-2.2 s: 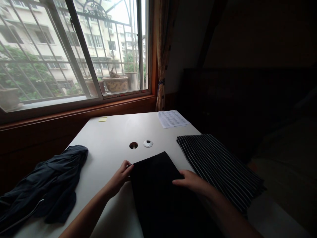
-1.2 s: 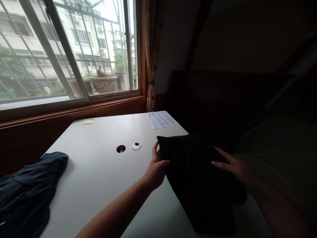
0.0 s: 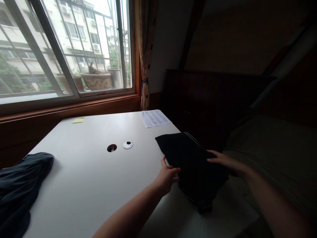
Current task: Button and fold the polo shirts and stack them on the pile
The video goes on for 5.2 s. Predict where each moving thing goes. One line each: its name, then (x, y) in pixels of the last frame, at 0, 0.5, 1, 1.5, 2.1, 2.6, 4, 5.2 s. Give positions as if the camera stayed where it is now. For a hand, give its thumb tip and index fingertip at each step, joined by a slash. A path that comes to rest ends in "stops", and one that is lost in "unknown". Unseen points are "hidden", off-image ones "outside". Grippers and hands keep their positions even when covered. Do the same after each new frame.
left hand: (180, 169)/(165, 156) (166, 145)/(155, 143) (169, 142)/(159, 133) (179, 164)/(167, 152) (186, 181)/(185, 174) (184, 195)/(189, 192) (139, 201)/(144, 192) (138, 201)/(144, 193)
right hand: (206, 159)/(204, 153) (194, 145)/(194, 145) (192, 140)/(191, 135) (200, 154)/(199, 148) (210, 163)/(210, 158) unknown

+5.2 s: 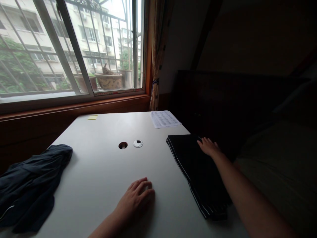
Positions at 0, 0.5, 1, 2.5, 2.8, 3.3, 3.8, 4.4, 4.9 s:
right hand: (197, 140)/(200, 137) (185, 138)/(187, 136) (178, 151)/(178, 142) (187, 141)/(187, 137) (186, 141)/(187, 137) (176, 165)/(176, 150) (210, 166)/(206, 160) (193, 169)/(189, 156) (210, 176)/(206, 165)

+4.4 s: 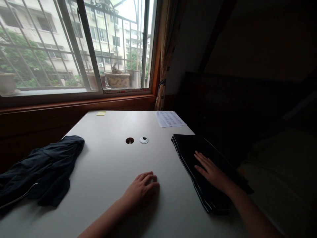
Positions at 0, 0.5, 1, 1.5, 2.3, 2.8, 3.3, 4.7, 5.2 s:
gray-blue polo shirt with white trim: (47, 169) (47, 169) (47, 169) (47, 169) (47, 169) (45, 170) (45, 171) (115, 185) (143, 179)
left hand: (153, 192)/(159, 186) (154, 193)/(159, 186) (154, 192)/(159, 185) (154, 192)/(159, 186) (138, 170)/(143, 167) (66, 157)/(62, 150) (41, 161)/(34, 165) (124, 208)/(134, 201) (120, 195)/(125, 181)
right hand: (197, 167)/(194, 155) (214, 175)/(210, 165) (231, 177)/(226, 165) (192, 184)/(187, 173) (161, 174)/(158, 164) (163, 175)/(159, 165) (163, 175)/(159, 166) (154, 193)/(148, 185) (182, 171)/(176, 164)

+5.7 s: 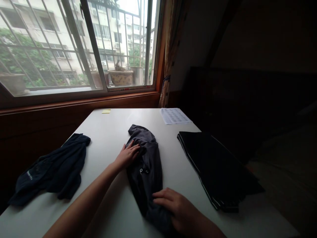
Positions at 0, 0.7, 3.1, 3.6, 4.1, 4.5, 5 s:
gray-blue polo shirt with white trim: (146, 173) (144, 180) (140, 204) (139, 204) (131, 205) (139, 194) (152, 165)
left hand: (138, 153)/(141, 149) (129, 177)/(128, 162) (105, 204)/(111, 190) (106, 200)/(111, 188) (89, 187)/(88, 176) (84, 194)/(87, 188) (56, 129)/(53, 125)
right hand: (168, 213)/(155, 203) (153, 148)/(146, 143) unknown

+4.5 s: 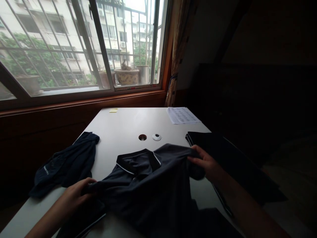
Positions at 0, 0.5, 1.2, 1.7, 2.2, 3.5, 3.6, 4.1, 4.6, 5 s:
gray-blue polo shirt with white trim: (149, 195) (162, 166) (138, 154) (144, 168) (145, 185) (150, 202) (151, 202) (149, 197) (147, 187) (148, 184)
left hand: (95, 191)/(97, 185) (71, 128)/(67, 124) (118, 197)/(124, 184) (103, 220)/(107, 220) (108, 229)/(121, 223) (123, 234)/(129, 235) (127, 209)/(134, 209) (142, 155)/(147, 153) stops

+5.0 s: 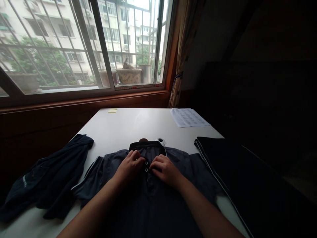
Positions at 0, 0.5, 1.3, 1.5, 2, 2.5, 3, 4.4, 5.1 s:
left hand: (141, 163)/(145, 162) (145, 165)/(147, 164) (145, 162)/(147, 157) (143, 159)/(146, 156) (142, 162)/(143, 157) (142, 160)/(145, 158) (146, 167)/(150, 163) stops

